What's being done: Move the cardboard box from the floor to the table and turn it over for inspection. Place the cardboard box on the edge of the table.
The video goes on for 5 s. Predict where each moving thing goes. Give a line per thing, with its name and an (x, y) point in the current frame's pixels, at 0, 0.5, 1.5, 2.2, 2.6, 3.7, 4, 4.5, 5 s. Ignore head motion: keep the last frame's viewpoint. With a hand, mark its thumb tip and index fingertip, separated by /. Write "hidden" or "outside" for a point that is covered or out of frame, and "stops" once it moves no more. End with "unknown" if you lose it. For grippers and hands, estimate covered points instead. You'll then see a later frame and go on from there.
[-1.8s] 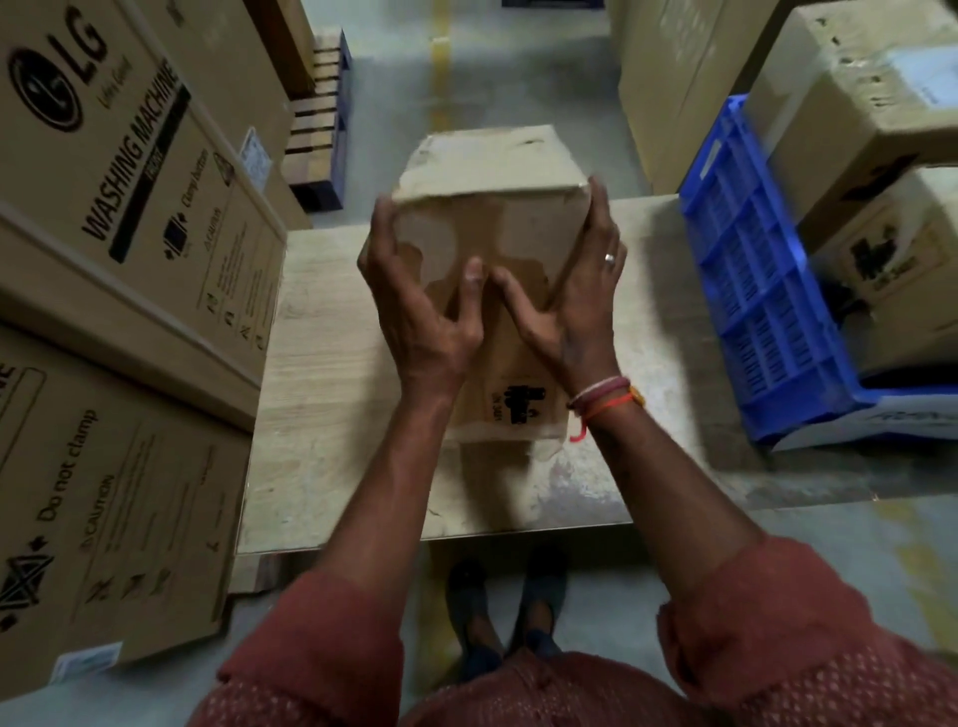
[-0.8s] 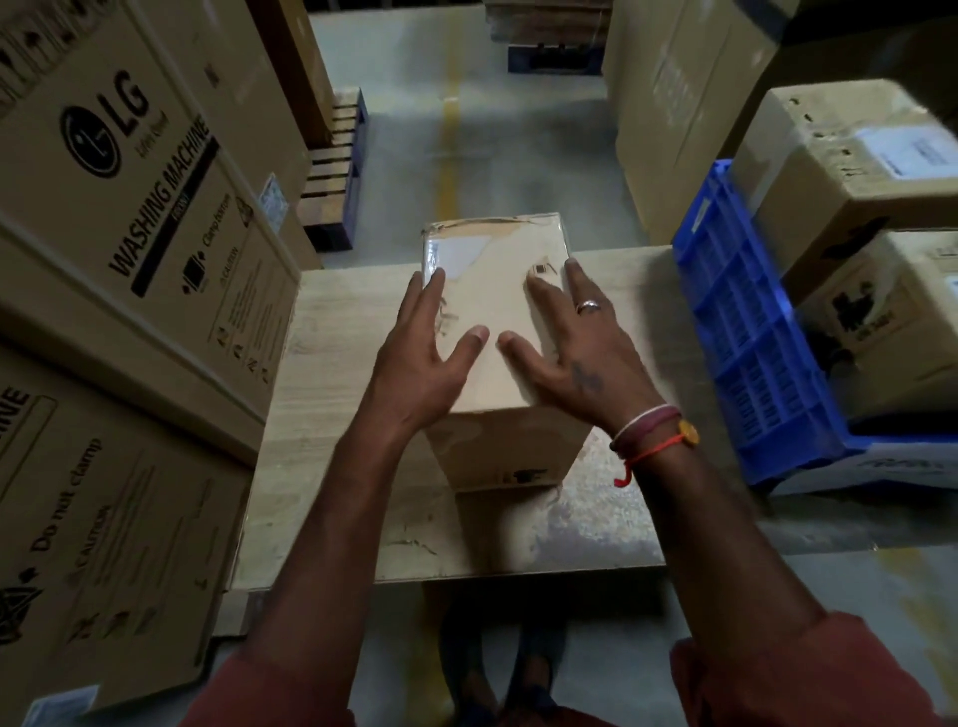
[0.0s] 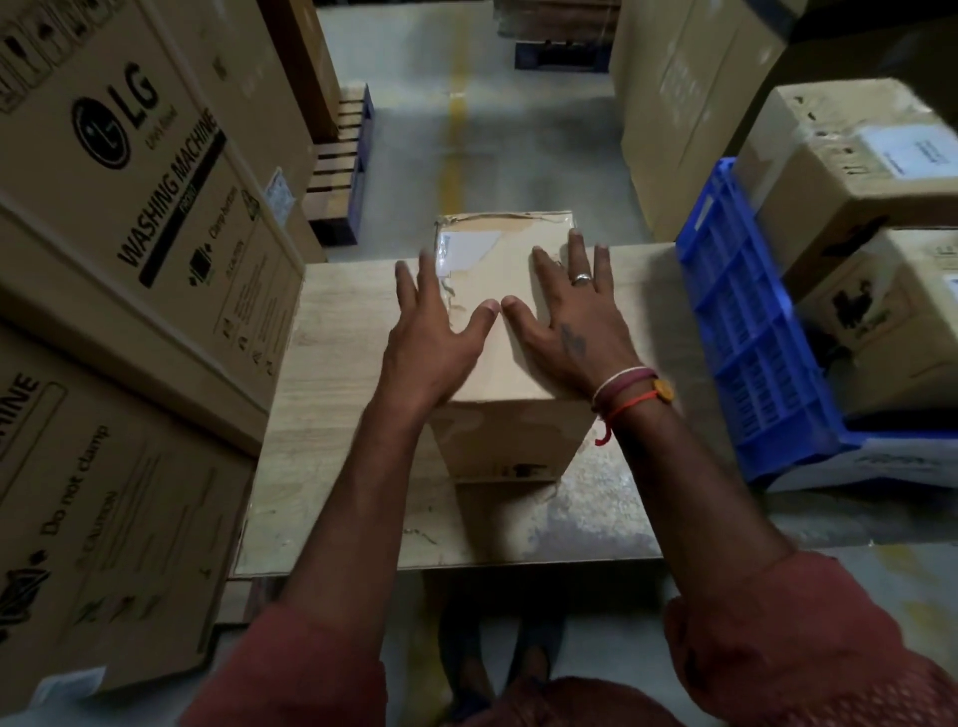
taped cardboard box with torn surface: (506, 348) (467, 295) (301, 282) (358, 305) (358, 299) (333, 298) stops
left hand: (493, 298)/(429, 248) (447, 306)/(385, 243) (285, 376)/(232, 357) (326, 388)/(349, 343) (329, 379)/(354, 337) (464, 451)/(481, 397) (623, 537)/(649, 476) outside outside
right hand: (508, 297)/(542, 244) (503, 288)/(549, 236) (328, 403)/(345, 323) (365, 386)/(357, 396) (360, 388)/(367, 394) (531, 456)/(543, 417) (685, 550)/(697, 504) outside outside

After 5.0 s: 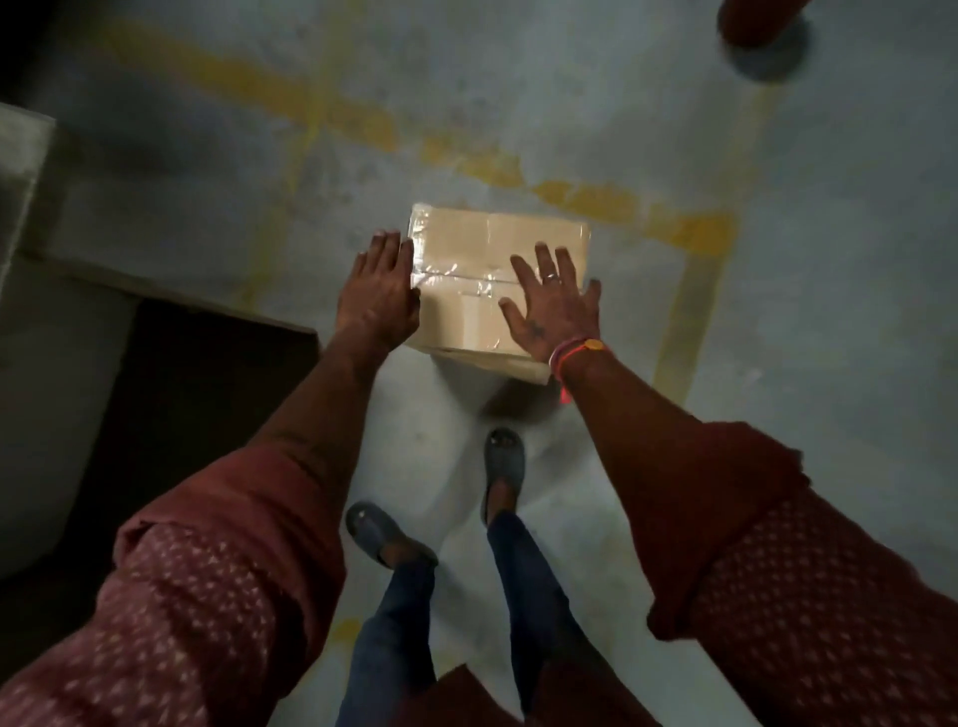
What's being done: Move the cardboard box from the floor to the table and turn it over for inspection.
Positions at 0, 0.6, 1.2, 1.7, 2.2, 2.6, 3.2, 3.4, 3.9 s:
PICO cardboard box with shipping labels: (494, 285) (498, 283) outside hidden hidden hidden outside outside outside
left hand: (411, 293)/(400, 240) (434, 282)/(409, 278) outside unknown
right hand: (506, 301)/(518, 256) (537, 292)/(589, 275) outside unknown

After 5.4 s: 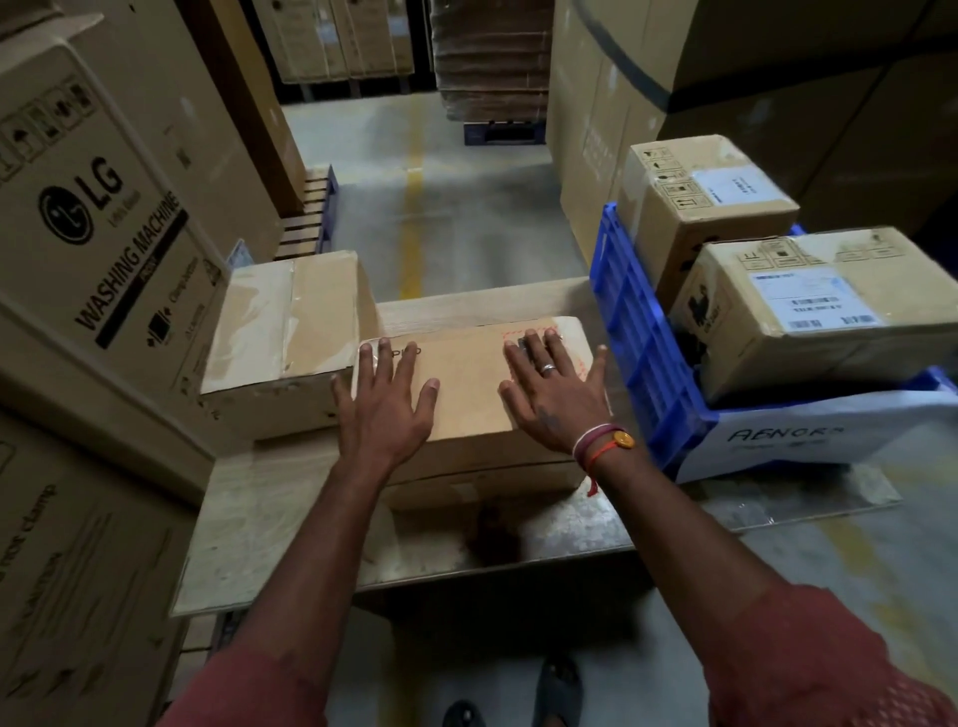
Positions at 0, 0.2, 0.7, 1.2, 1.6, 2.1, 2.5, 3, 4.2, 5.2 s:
PICO cardboard box with shipping labels: (476, 412) (476, 412) (477, 408) (491, 419) (491, 430) (495, 432) (495, 432) (495, 432) (487, 410) (504, 416)
left hand: (430, 379)/(407, 341) (430, 378)/(409, 345) (417, 375)/(353, 330) (430, 491)/(394, 437) (438, 484)/(405, 459) (451, 436)/(437, 398) (456, 418)/(437, 380) (463, 418)/(446, 372) (415, 410)/(383, 420) (491, 388)/(469, 353)
right hand: (508, 378)/(512, 334) (507, 379)/(511, 338) (529, 342)/(573, 287) (555, 448)/(570, 421) (562, 433)/(568, 424) (522, 425)/(527, 390) (512, 407)/(514, 372) (498, 410)/(508, 364) (552, 392)/(577, 394) (507, 399)/(510, 350)

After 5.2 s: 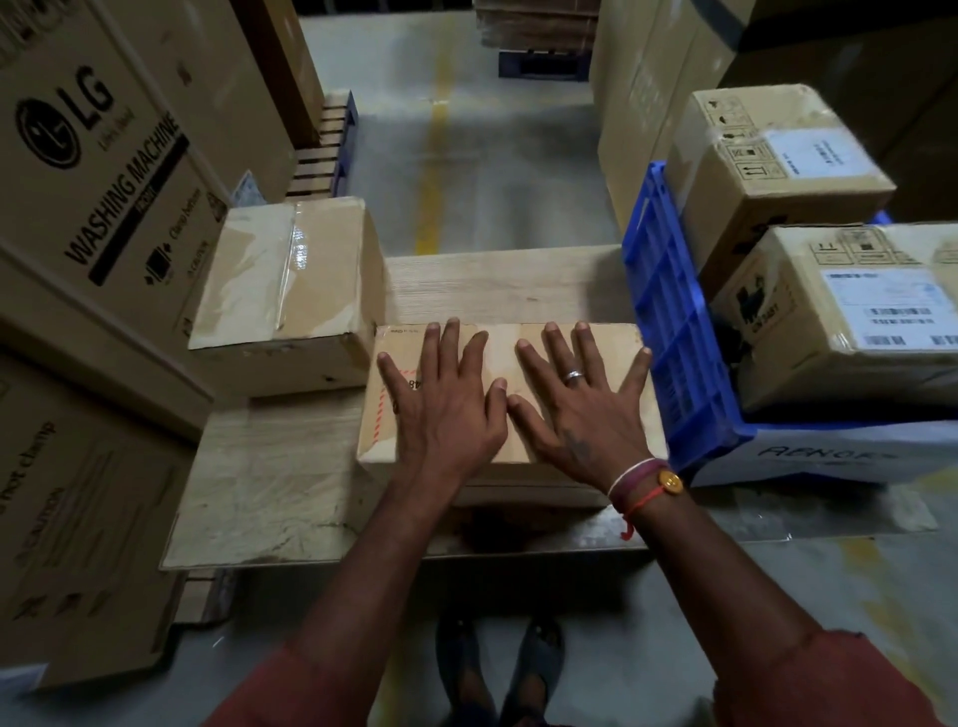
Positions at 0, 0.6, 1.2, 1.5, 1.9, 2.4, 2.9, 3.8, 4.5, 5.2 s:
PICO cardboard box with shipping labels: (509, 412) (509, 410) (521, 407) (514, 402) (509, 338) (499, 332) (495, 332) (496, 335) (499, 266) (501, 354)
left hand: (497, 379)/(476, 335) (487, 356)/(459, 315) (422, 411)/(354, 377) (465, 435)/(383, 419) (434, 262)/(395, 251) (433, 371)/(423, 327) (451, 301)/(442, 260) (476, 257)/(429, 232) (461, 309)/(413, 263) (471, 328)/(429, 283)
right hand: (514, 395)/(523, 336) (519, 362)/(538, 307) (540, 368)/(572, 318) (537, 358)/(565, 310) (548, 403)/(621, 337) (592, 395)/(575, 371) (502, 313)/(536, 236) (493, 281)/(509, 234) (539, 314)/(575, 273) (509, 330)/(531, 281)

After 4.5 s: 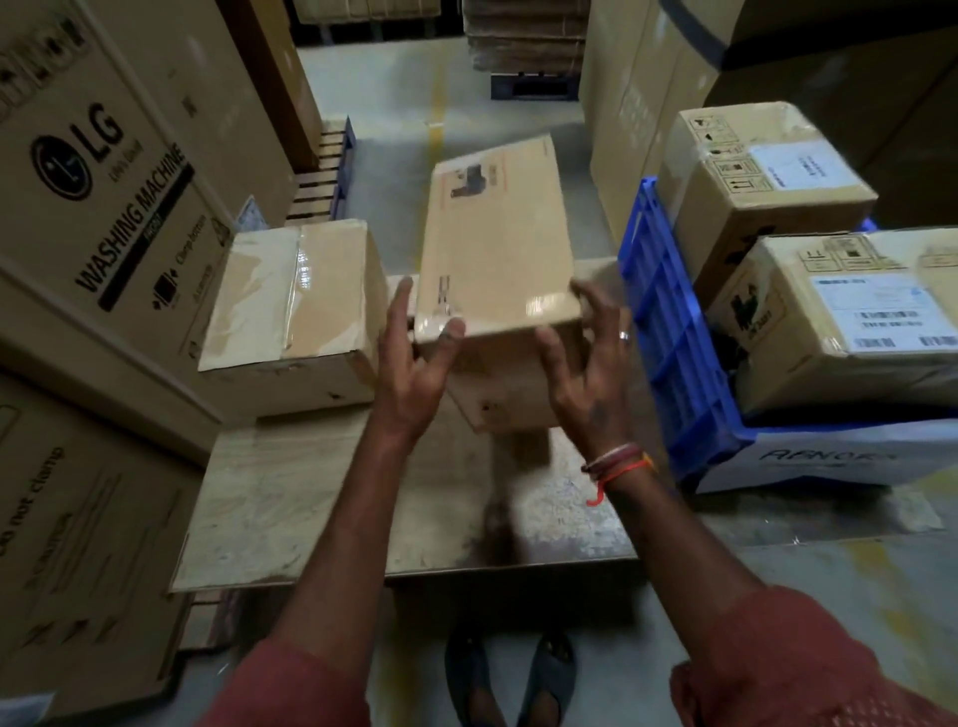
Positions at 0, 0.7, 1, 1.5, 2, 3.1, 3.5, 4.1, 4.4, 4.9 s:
PICO cardboard box with shipping labels: (501, 282) (505, 366) (508, 364) (507, 373) (509, 307) (497, 330) (501, 336) (491, 366) (499, 377) (499, 382)
left hand: (467, 323)/(418, 281) (475, 342)/(433, 300) (482, 335)/(450, 296) (468, 317)/(442, 309) (467, 229)/(438, 243) (470, 318)/(427, 287) (478, 312)/(449, 281) (482, 454)/(418, 389) (471, 497)/(423, 447) (437, 455)/(457, 449)
right hand: (541, 326)/(575, 286) (512, 343)/(532, 295) (514, 340)/(529, 304) (506, 326)/(523, 279) (524, 244)/(582, 209) (502, 286)/(547, 234) (518, 295)/(546, 268) (579, 387)/(586, 339) (579, 411)/(568, 397) (545, 397)/(572, 344)

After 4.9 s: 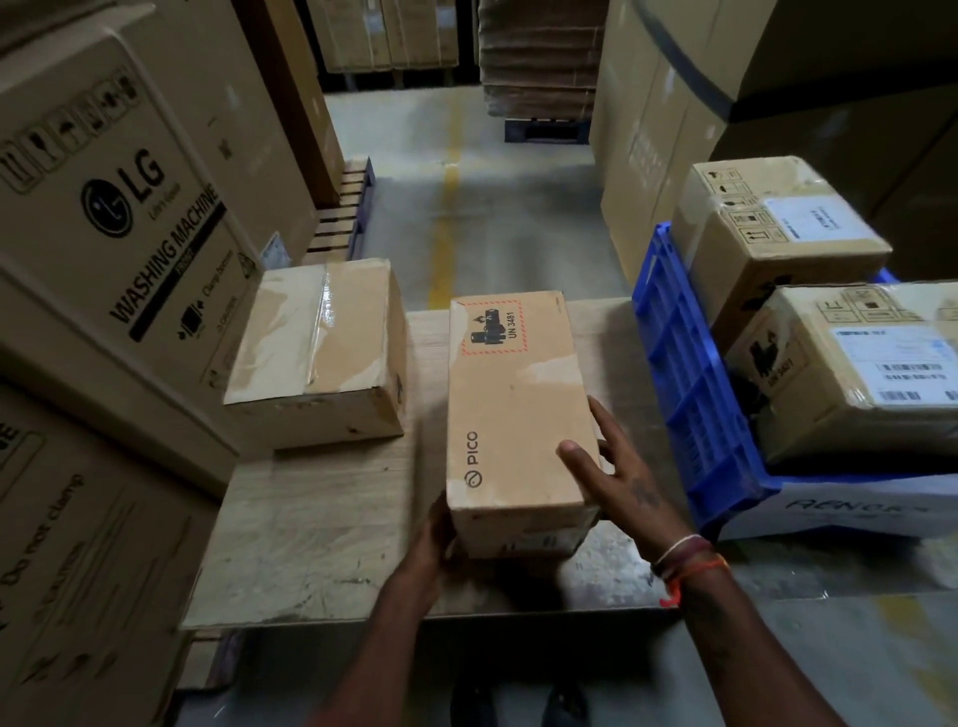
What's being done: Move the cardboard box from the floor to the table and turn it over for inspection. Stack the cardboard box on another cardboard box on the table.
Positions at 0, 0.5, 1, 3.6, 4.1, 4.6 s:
PICO cardboard box with shipping labels: (519, 423) (524, 420) (513, 418) (267, 286) (269, 280) (268, 277)
left hand: (456, 495)/(476, 489) (454, 471)/(466, 477) (498, 390)/(452, 357) unknown
right hand: (568, 441)/(593, 388) (564, 443)/(592, 389) (521, 385)/(576, 326) (359, 294)/(373, 308) (351, 276)/(363, 303) (352, 273)/(365, 291)

